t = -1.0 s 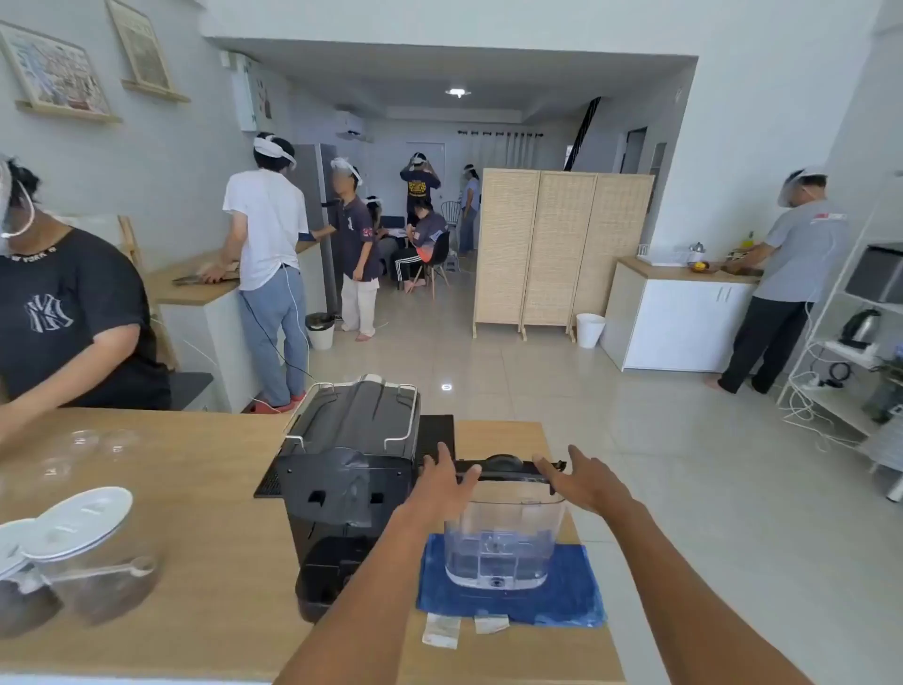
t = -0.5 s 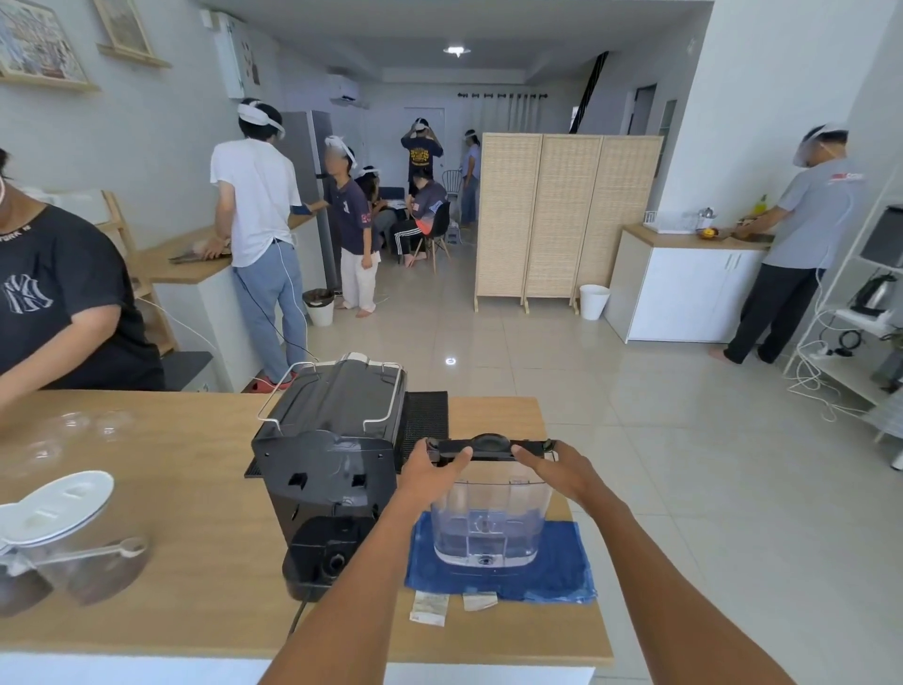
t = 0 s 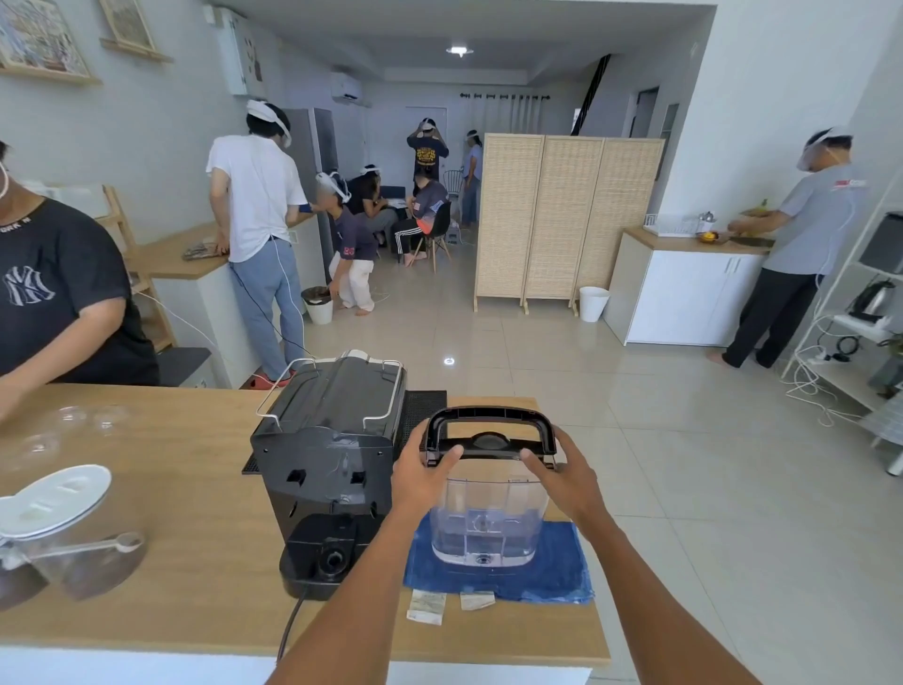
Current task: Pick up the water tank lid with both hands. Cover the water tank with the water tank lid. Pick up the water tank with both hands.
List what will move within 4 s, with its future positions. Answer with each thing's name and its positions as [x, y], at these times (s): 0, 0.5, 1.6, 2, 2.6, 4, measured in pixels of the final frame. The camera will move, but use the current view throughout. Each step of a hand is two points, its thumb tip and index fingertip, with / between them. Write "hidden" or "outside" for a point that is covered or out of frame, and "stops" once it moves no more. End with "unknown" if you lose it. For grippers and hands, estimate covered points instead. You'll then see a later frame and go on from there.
black water tank lid: [488, 432] [489, 439] [490, 448] [490, 458] [490, 459] [480, 445]
left hand: [463, 445]/[427, 421] [457, 451]/[443, 449] [443, 429]/[438, 411] [476, 461]/[463, 426] [476, 472]/[457, 428] [457, 490]/[431, 421]
right hand: [522, 451]/[540, 426] [525, 456]/[541, 435] [536, 430]/[545, 407] [519, 451]/[525, 424] [517, 469]/[526, 432] [505, 491]/[523, 419]

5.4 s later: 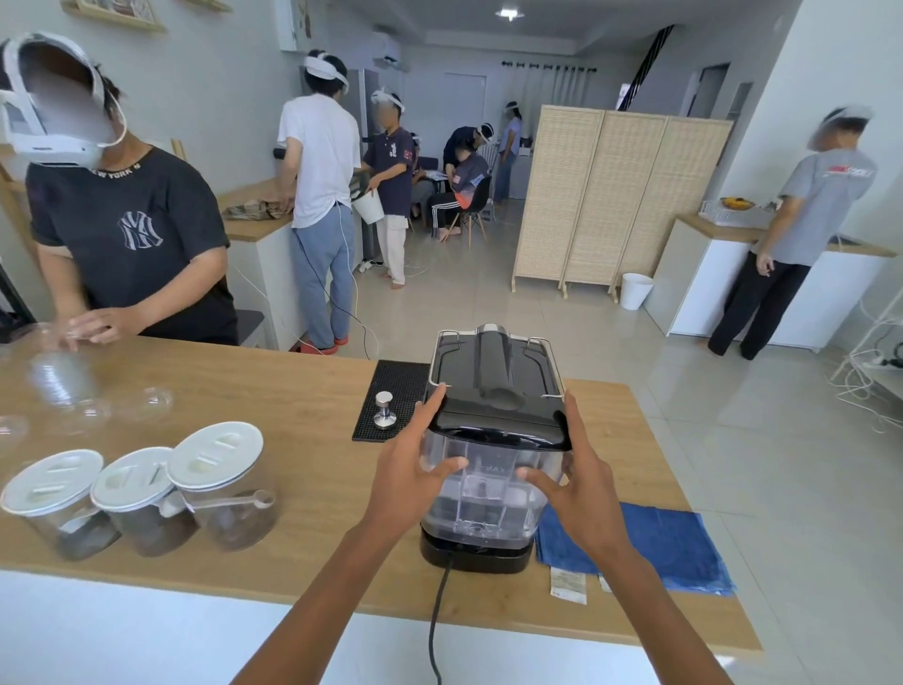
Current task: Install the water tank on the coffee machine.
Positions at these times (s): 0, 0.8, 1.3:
left hand: [467, 457]/[438, 382] [465, 463]/[436, 397] [465, 470]/[438, 407]
right hand: [516, 465]/[571, 389] [511, 467]/[565, 397] [511, 476]/[567, 407]

